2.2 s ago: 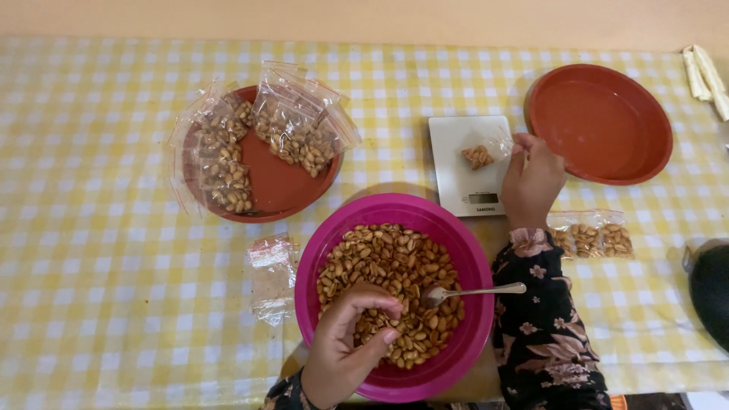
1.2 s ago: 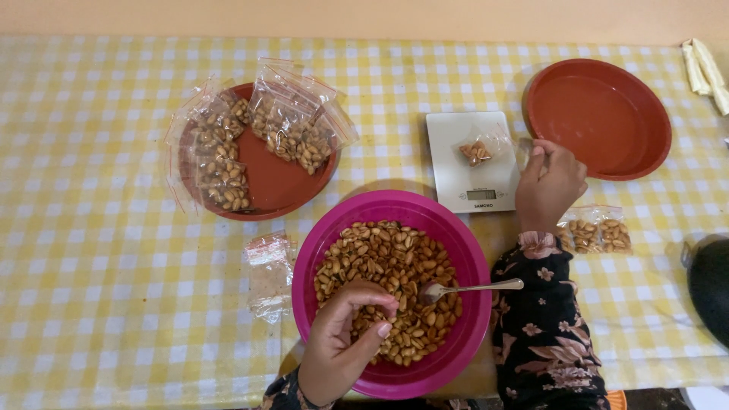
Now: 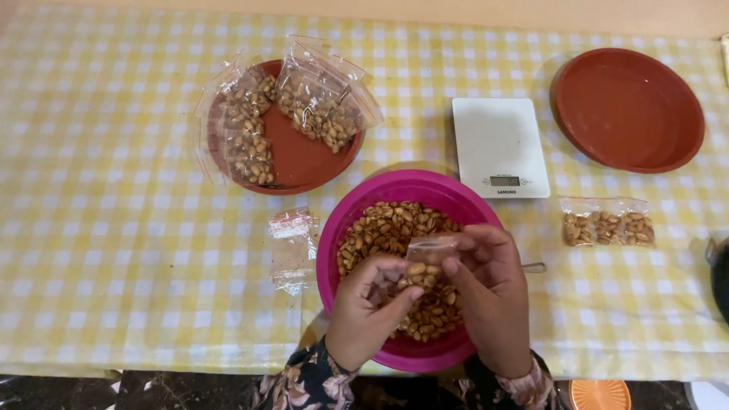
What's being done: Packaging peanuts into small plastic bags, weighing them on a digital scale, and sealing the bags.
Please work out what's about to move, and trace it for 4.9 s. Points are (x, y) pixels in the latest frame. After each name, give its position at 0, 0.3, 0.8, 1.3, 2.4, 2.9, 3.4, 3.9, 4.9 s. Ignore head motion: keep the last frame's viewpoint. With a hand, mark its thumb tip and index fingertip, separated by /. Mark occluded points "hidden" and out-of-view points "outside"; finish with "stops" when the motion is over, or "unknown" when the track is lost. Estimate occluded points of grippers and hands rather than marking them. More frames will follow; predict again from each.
small zip bag of peanuts: (427, 264) (425, 267) (424, 267) (413, 282) (421, 281) (420, 286) (418, 286) (425, 286) (418, 285)
left hand: (420, 289)/(410, 271) (416, 284)/(412, 275) (419, 284)/(417, 273) (408, 278)/(404, 284) (421, 292)/(413, 284) (412, 289)/(409, 282) (414, 280)/(413, 278) stops
right hand: (448, 261)/(465, 232) (432, 269)/(423, 267) (432, 274)/(426, 271) (423, 280)/(415, 273) (424, 286)/(424, 272) (421, 290)/(427, 276) (430, 282)/(429, 274) (423, 282)/(428, 276) (423, 282)/(424, 279)

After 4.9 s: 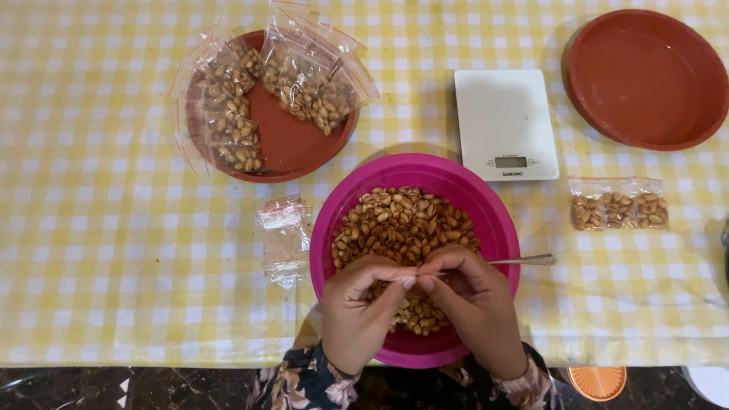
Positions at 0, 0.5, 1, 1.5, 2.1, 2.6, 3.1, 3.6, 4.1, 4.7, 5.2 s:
small zip bag of peanuts: (417, 281) (417, 283) (414, 281) (419, 287) (429, 262) (425, 264) stops
left hand: (411, 277)/(415, 275) (410, 278)/(410, 275) (415, 276)/(416, 276) (404, 277)/(400, 273) (429, 289)/(417, 246) (411, 277)/(408, 254) (424, 286)/(409, 241) (413, 277)/(407, 251) (405, 273)/(404, 262) (427, 284)/(419, 263) (414, 276)/(411, 265)
right hand: (422, 278)/(423, 274) (429, 271)/(430, 269) (426, 279)/(425, 275) (441, 284)/(438, 281) (470, 253)/(465, 252) (427, 274)/(430, 258) (447, 262)/(445, 253) (442, 265)/(439, 256) (437, 266)/(440, 255) (446, 265)/(447, 249) (442, 265)/(449, 244)

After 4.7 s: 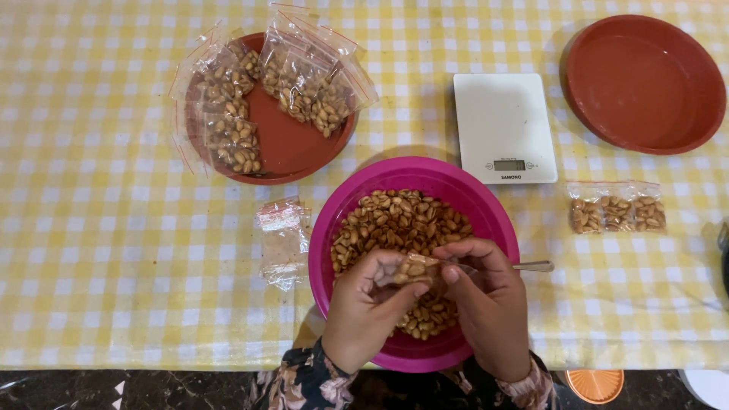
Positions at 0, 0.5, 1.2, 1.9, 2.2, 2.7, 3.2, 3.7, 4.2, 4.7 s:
small zip bag of peanuts: (421, 270) (423, 270) (421, 267) (415, 271) (415, 271) (410, 278) (411, 284) (406, 279) (410, 270) (410, 269)
left hand: (426, 286)/(418, 265) (413, 278)/(410, 267) (408, 275)/(407, 262) (414, 277)/(406, 265) (416, 279)/(410, 263) (420, 284)/(415, 263) (422, 288)/(415, 260) (416, 279)/(404, 257) (409, 275)/(398, 258) (413, 276)/(404, 259)
right hand: (445, 267)/(446, 251) (441, 267)/(448, 247) (425, 280)/(431, 256) (436, 271)/(441, 260) (439, 270)/(440, 263) (431, 275)/(430, 262) (439, 270)/(442, 268) (436, 268)/(442, 265) (432, 276)/(445, 260) (429, 277)/(444, 253)

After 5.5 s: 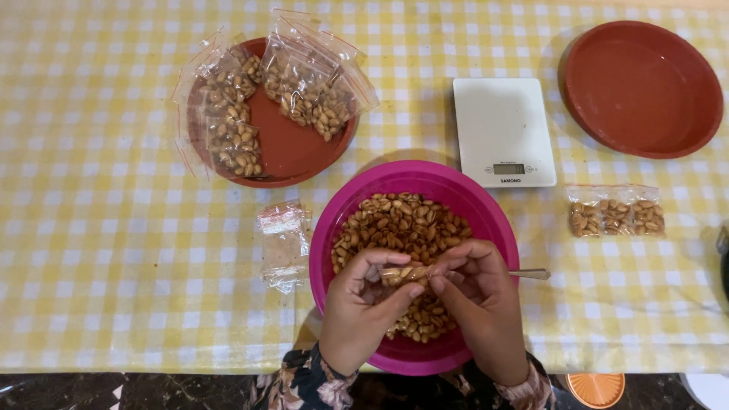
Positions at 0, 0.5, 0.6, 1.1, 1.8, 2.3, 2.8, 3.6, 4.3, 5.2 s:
small zip bag of peanuts: (411, 274) (421, 281) (419, 280) (415, 279) (426, 273) (426, 273) (423, 267) (423, 269) (434, 270) (408, 252)
left hand: (420, 286)/(408, 261) (405, 274)/(409, 259) (401, 272)/(404, 259) (406, 277)/(406, 266) (416, 286)/(401, 260) (420, 287)/(422, 261) (415, 284)/(414, 254) (405, 275)/(417, 253) (426, 293)/(410, 232) (407, 277)/(386, 231)
right hand: (434, 278)/(448, 259) (453, 262)/(452, 266) (444, 268)/(445, 264) (432, 277)/(435, 277) (441, 266)/(434, 260) (437, 264)/(430, 262) (426, 276)/(426, 262) (451, 259)/(437, 245) (456, 259)/(460, 242) (441, 267)/(433, 255)

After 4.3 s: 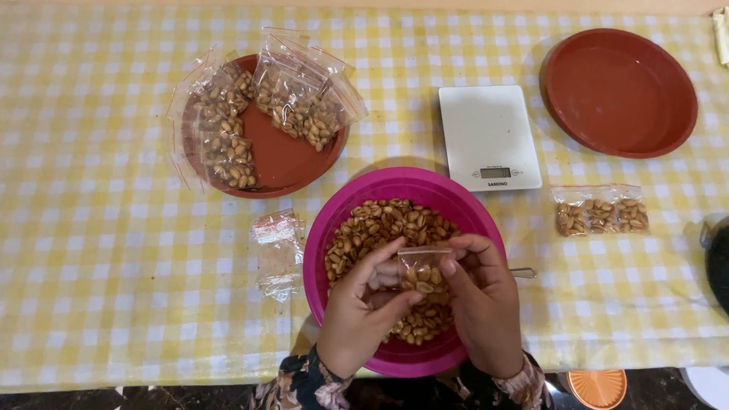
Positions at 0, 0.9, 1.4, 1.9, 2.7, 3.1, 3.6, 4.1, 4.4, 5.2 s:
small zip bag of peanuts: (425, 273) (399, 257) (418, 272) (669, 214) (634, 210) (628, 208) (626, 206) (631, 209) stops
left hand: (417, 295)/(400, 237) (398, 281)/(376, 236) (413, 296)/(384, 236) (394, 286)/(376, 236) (390, 283)/(380, 242) (389, 284)/(380, 243) (388, 282)/(382, 244) (389, 282)/(385, 246) (389, 281)/(384, 245) (355, 294)/(360, 275)
right hand: (445, 261)/(449, 245) (430, 270)/(423, 259) (435, 277)/(429, 264) (688, 218)/(685, 213) (660, 207)/(664, 207) (653, 207)/(659, 207) (645, 203)/(646, 183) (622, 203)/(621, 179) (620, 217)/(675, 176) (355, 375)/(359, 373)

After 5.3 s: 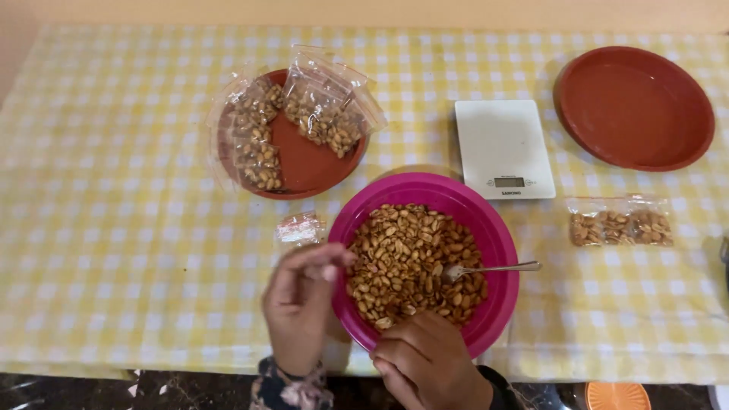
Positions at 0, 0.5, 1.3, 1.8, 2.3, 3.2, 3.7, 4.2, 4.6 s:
small zip bag of peanuts: (253, 156) (252, 157) (436, 311) (639, 193) (521, 137) stops
left hand: (332, 268)/(332, 253) (240, 154)/(216, 144) (422, 299)/(414, 260) (331, 241)/(318, 227) (308, 235)/(301, 225) (311, 236)/(305, 227) stops
right hand: (374, 358)/(376, 353) (372, 362)/(372, 359) (445, 330)/(478, 273) (641, 191)/(643, 186) (536, 130)/(541, 115) (578, 134)/(575, 125) (575, 136)/(570, 137) (570, 151)/(558, 135) (551, 147)/(548, 135)

